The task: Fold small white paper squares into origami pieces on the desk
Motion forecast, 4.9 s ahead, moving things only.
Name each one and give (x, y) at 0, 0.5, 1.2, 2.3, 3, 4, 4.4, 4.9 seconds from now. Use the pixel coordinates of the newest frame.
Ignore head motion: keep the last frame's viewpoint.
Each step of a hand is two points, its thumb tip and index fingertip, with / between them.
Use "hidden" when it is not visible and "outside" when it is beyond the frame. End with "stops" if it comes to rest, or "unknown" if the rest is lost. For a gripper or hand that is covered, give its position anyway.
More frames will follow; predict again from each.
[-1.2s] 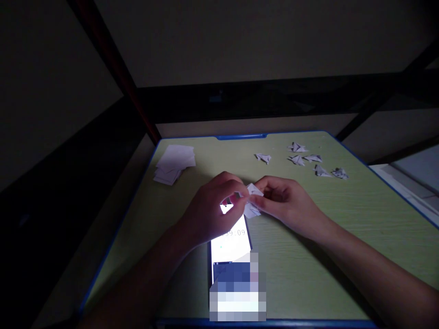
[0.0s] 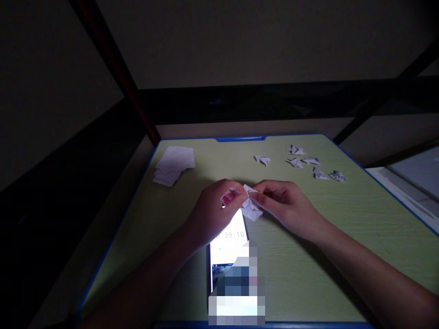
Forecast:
left hand: (244, 198)/(243, 197) (243, 196)/(243, 195) (246, 196)/(243, 190) (242, 192)/(245, 199) (244, 194)/(248, 204) (249, 198)/(247, 202) (248, 200)/(248, 207) (250, 202)/(246, 212)

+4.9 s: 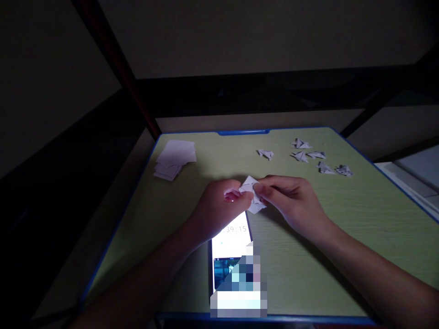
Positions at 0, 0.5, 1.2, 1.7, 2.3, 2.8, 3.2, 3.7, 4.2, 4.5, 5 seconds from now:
partly folded white origami paper: (252, 194) (257, 193) (256, 193) (257, 198) (248, 183) (249, 189) (245, 187) stops
left hand: (253, 195)/(248, 205) (256, 198)/(254, 204) (252, 202)/(253, 207) (257, 202)/(253, 213) (247, 189)/(242, 199) (250, 192)/(247, 202) (247, 191)/(249, 199) (248, 189)/(252, 196) (248, 196)/(246, 200) (245, 196)/(245, 203) (250, 189)/(252, 195)
right hand: (256, 188)/(256, 198) (254, 189)/(257, 191) (254, 188)/(254, 189) (256, 190)/(263, 198) (260, 185)/(259, 177) (260, 188)/(262, 183) (257, 190)/(251, 184) (257, 192)/(248, 186) (255, 189)/(253, 190) stops

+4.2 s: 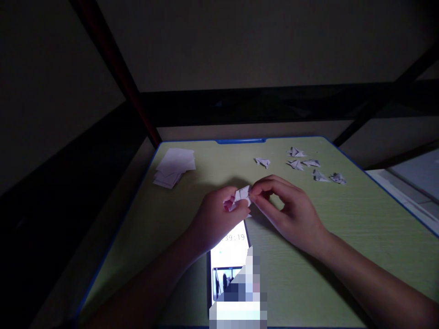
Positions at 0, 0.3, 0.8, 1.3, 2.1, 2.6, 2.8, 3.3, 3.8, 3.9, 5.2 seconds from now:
partly folded white origami paper: (242, 196) (242, 197) (243, 196) (242, 192) (245, 197) (247, 197) (249, 199) (248, 198) (252, 202) stops
left hand: (246, 205)/(244, 209) (243, 206)/(243, 212) (248, 199)/(250, 205) (245, 194)/(248, 201) (248, 199)/(250, 207) (244, 195)/(245, 198) (242, 195)/(243, 200) (242, 195)/(244, 202) (241, 200)/(251, 191) (241, 202)/(251, 198) (246, 198)/(246, 200)
right hand: (253, 199)/(251, 200) (251, 201)/(250, 201) (253, 203)/(250, 202) (258, 194)/(256, 187) (254, 197)/(253, 203) (252, 195)/(253, 200) (253, 196)/(254, 201) (248, 201)/(251, 203) (249, 204)/(251, 206) (248, 203)/(252, 206) (252, 200)/(258, 204)

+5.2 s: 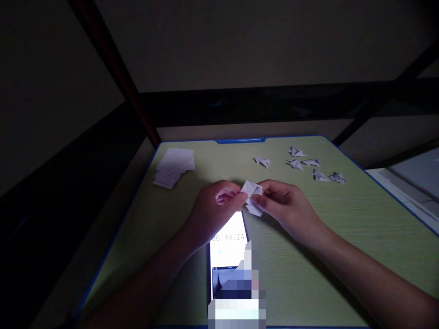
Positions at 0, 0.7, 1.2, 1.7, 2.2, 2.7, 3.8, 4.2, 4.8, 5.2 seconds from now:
partly folded white origami paper: (252, 196) (253, 199) (252, 204) (247, 199) (248, 202) (239, 183) (240, 187) (244, 186) (244, 185) (245, 193)
left hand: (246, 197)/(245, 198) (245, 198)/(246, 199) (243, 199)/(244, 205) (241, 193)/(241, 198) (241, 195)/(240, 199) (232, 180)/(232, 183) (237, 187)/(236, 180) (235, 187)/(240, 192) (237, 192)/(242, 202) (216, 178)/(218, 181)
right hand: (251, 198)/(257, 202) (249, 202)/(253, 203) (247, 202)/(254, 208) (249, 199)/(249, 200) (251, 193)/(253, 203) (247, 195)/(246, 193) (251, 193)/(252, 177) (250, 191)/(252, 190) (253, 187)/(261, 187) (262, 183)/(262, 181)

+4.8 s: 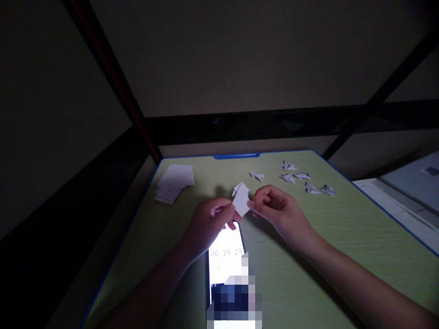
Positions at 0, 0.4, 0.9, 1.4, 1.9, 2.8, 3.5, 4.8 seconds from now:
partly folded white origami paper: (241, 199) (243, 207) (243, 207) (244, 201) (237, 206) (234, 206) (239, 204) (242, 199)
left hand: (234, 207)/(240, 216) (214, 193)/(217, 196) (218, 198)/(222, 199) (223, 199)/(226, 199) (240, 209)/(244, 209) (243, 211)/(247, 215) (245, 212)/(251, 216) (241, 209)/(243, 221)
right hand: (249, 202)/(257, 201) (258, 197)/(259, 195) (257, 211)/(255, 189) (251, 211)/(248, 198) (246, 224)/(240, 198) (247, 216)/(245, 220) (249, 206)/(250, 215) (251, 203)/(257, 216)

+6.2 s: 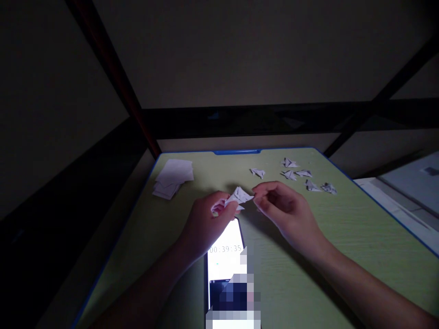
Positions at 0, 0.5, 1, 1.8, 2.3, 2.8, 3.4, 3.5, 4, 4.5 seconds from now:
partly folded white origami paper: (239, 198) (239, 206) (242, 211) (241, 211) (238, 209) (240, 212) (249, 212) (249, 210) (250, 211) (226, 200)
left hand: (236, 205)/(238, 209) (241, 212)/(243, 216) (240, 216)/(243, 221) (241, 216)/(243, 210) (241, 212)/(241, 215) (240, 217)/(242, 215) (241, 218)/(238, 224) (241, 216)/(238, 222) (247, 218)/(239, 224) (232, 200)/(230, 202)
right hand: (255, 200)/(254, 196) (250, 208)/(251, 209) (251, 214)/(251, 211) (250, 214)/(250, 211) (252, 209)/(253, 203) (250, 213)/(252, 210) (253, 214)/(254, 219) (253, 213)/(255, 219) (255, 215)/(257, 220) (250, 214)/(251, 211)

